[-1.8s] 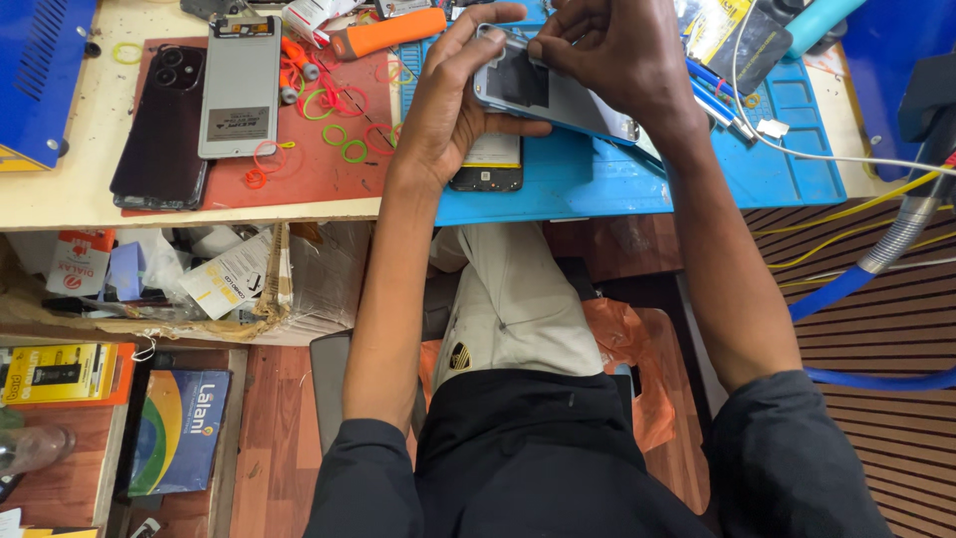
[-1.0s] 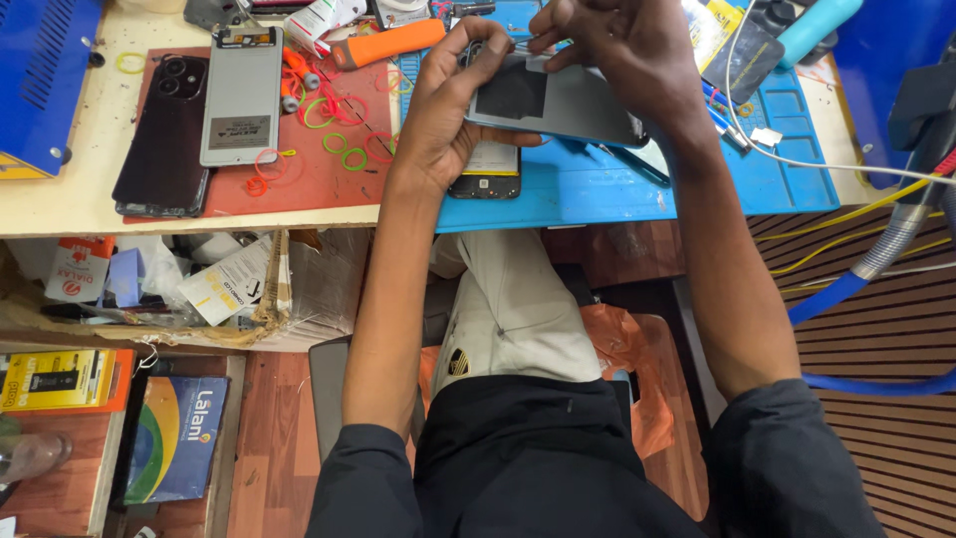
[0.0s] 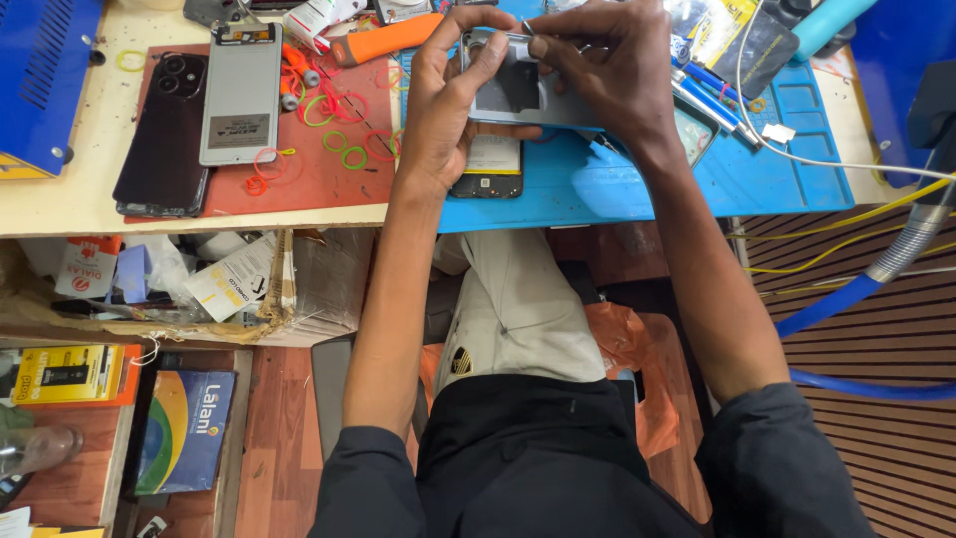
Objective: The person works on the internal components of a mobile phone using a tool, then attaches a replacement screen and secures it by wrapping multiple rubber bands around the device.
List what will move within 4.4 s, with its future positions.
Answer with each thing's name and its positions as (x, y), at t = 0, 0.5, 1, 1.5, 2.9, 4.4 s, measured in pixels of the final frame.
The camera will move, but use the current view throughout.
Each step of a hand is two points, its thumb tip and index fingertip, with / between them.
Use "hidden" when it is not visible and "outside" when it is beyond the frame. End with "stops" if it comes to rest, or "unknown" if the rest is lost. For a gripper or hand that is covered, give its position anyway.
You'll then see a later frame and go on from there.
left hand: (501, 38)/(507, 26) (513, 49)/(511, 34) (517, 47)/(511, 37) (494, 33)/(508, 23) (515, 64)/(532, 36) (511, 53)/(529, 40)
right hand: (536, 43)/(533, 23) (530, 46)/(528, 30) (533, 57)/(526, 33) (538, 43)/(529, 23) (536, 55)/(540, 47) (537, 58)/(538, 54)

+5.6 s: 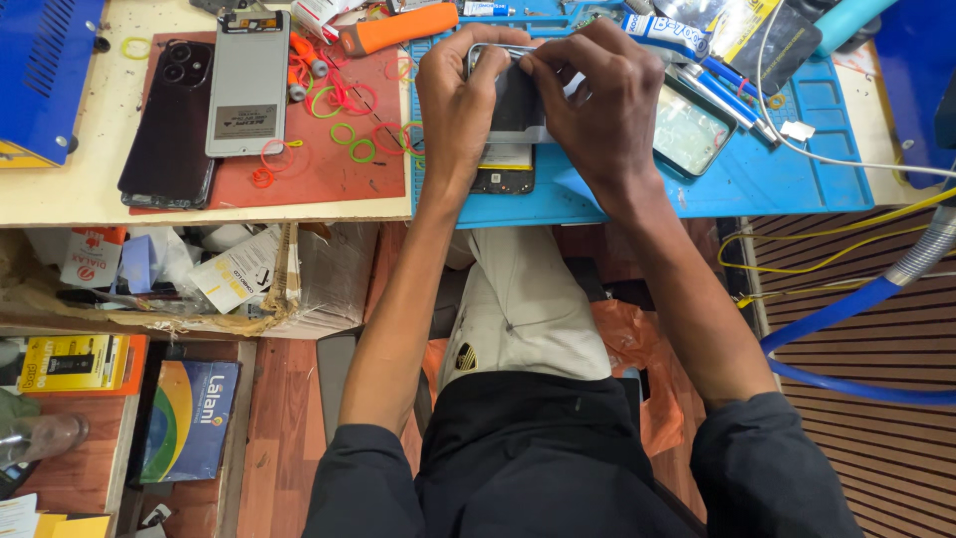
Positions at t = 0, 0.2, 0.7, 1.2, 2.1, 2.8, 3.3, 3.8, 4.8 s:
left hand: (501, 49)/(526, 38) (494, 49)/(525, 37) (502, 56)/(525, 39) (504, 56)/(528, 39) (509, 61)/(531, 44) (512, 56)/(530, 48) (517, 56)/(528, 43) (515, 51)/(518, 45) (510, 53)/(509, 49)
right hand: (535, 60)/(540, 54) (536, 65)/(539, 59) (538, 59)/(548, 61) (540, 62)/(548, 65) (536, 69)/(550, 69) (537, 50)/(564, 70) (549, 54)/(552, 52) (556, 57)/(555, 48) (558, 57)/(549, 50)

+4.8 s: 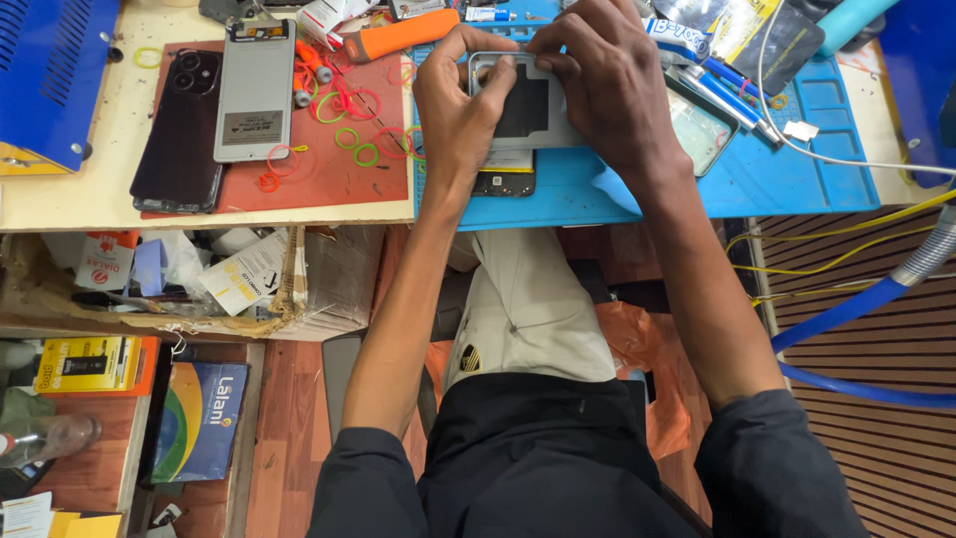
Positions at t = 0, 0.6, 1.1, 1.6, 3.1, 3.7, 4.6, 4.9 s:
light blue phone back cover: (551, 100) (546, 103) (547, 104) (546, 103) (544, 105) (542, 94) (530, 87) (542, 90)
left hand: (510, 58)/(509, 54) (515, 57)/(512, 54) (517, 61)/(516, 53) (509, 61)/(504, 57) (516, 58)/(520, 48) (507, 53)/(511, 42) (497, 47)/(498, 36) (505, 52)/(505, 42)
right hand: (558, 62)/(548, 55) (547, 66)/(543, 55) (544, 60)/(553, 58) (542, 83)/(547, 70) (543, 83)/(535, 66) (553, 87)/(525, 61) (533, 96)/(520, 57) (554, 85)/(535, 67)

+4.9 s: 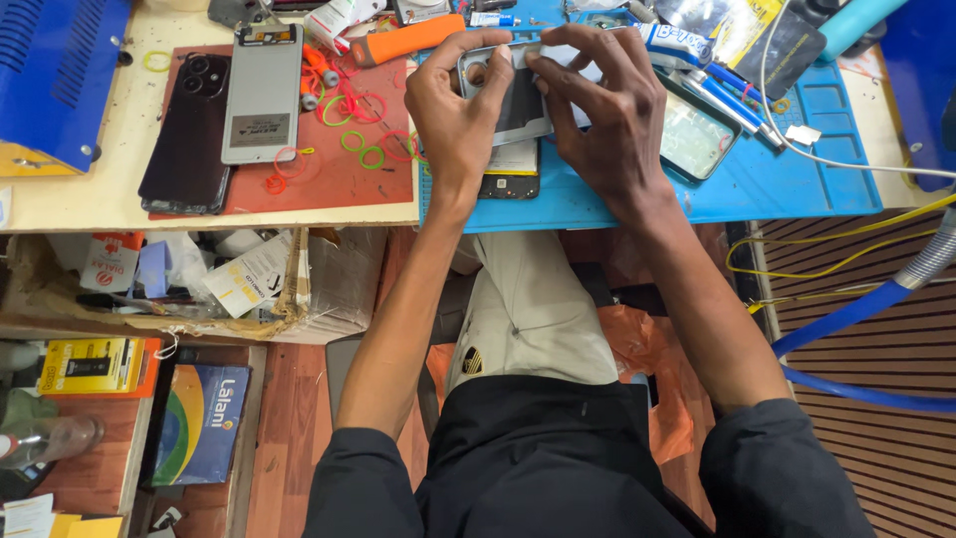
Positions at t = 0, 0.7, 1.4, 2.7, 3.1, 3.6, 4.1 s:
light blue phone back cover: (542, 90) (539, 91) (562, 112) (441, 60) (415, 77) (407, 82) (442, 98)
black phone body with exposed battery: (512, 157) (512, 157) (512, 157) (512, 157) (504, 121) (500, 113) (536, 82)
left hand: (505, 51)/(504, 41) (508, 51)/(508, 43) (523, 80)/(519, 51) outside outside/(401, 14) outside/(402, 15) outside/(436, 37)
right hand: (554, 84)/(534, 67) (558, 88)/(527, 59) (597, 68)/(580, 52) (535, 100)/(547, 67) (506, 114)/(540, 41) (480, 111)/(527, 24) (520, 81)/outside

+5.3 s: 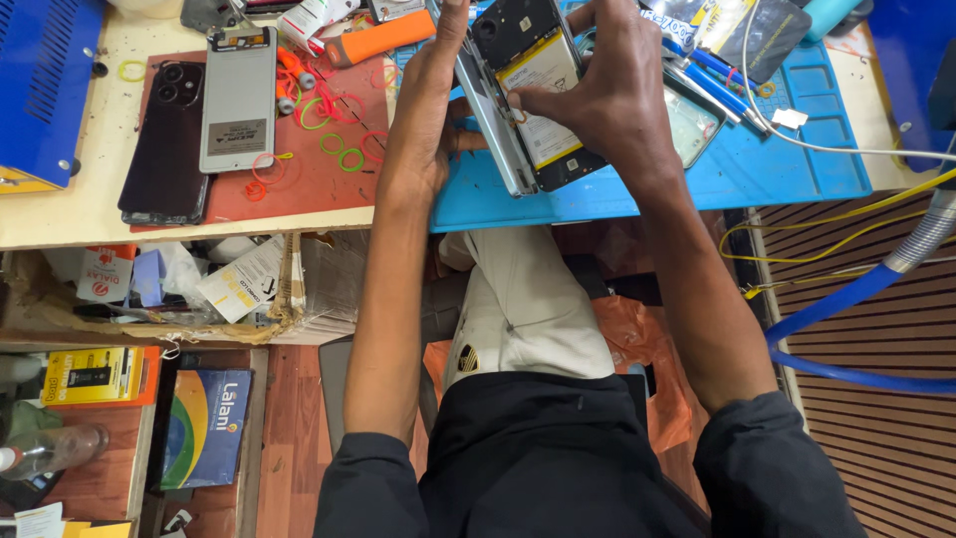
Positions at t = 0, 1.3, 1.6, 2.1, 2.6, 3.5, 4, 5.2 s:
light blue phone back cover: (487, 105) (507, 113) (508, 112) (508, 110) (504, 109) (503, 108) (503, 121) (501, 122)
black phone body with exposed battery: (544, 94) (547, 92) (549, 91) (539, 84) (568, 78) (554, 114) stops
left hand: (450, 1)/(489, 34) (481, 14)/(504, 63) (481, 15)/(496, 62) (483, 14)/(495, 55) (461, 10)/(499, 66) (466, 7)/(491, 52) (486, 22)/(497, 54) (490, 41)/(502, 40)
right hand: (519, 96)/outside (530, 96)/(570, 17) (530, 97)/(568, 29) (525, 97)/(555, 9) (566, 57)/outside (512, 109)/(522, 75) (514, 115)/(526, 85) (520, 112)/(531, 101)

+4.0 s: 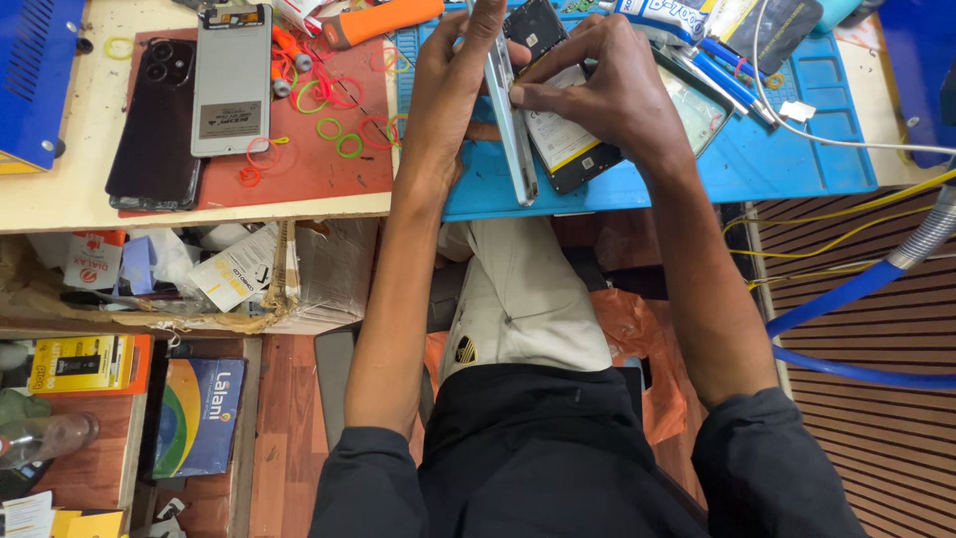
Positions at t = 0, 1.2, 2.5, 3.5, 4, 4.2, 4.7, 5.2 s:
light blue phone back cover: (508, 108) (506, 109) (496, 91) (499, 94) (494, 98) (492, 99) (504, 112) (484, 76)
black phone body with exposed battery: (559, 102) (559, 102) (574, 63) (533, 66) (535, 73) (538, 74) (537, 75) (499, 67)
left hand: (494, 2)/(502, 37) (497, 22)/(508, 22) outside/(474, 32) outside/(483, 25) outside/(488, 30) outside/(482, 13) outside (474, 7)/outside
right hand: (518, 102)/(531, 71) (524, 99)/(536, 87) (566, 49)/outside (531, 63)/outside (532, 46)/outside (542, 50)/outside (506, 45)/(519, 22) (482, 81)/(493, 28)

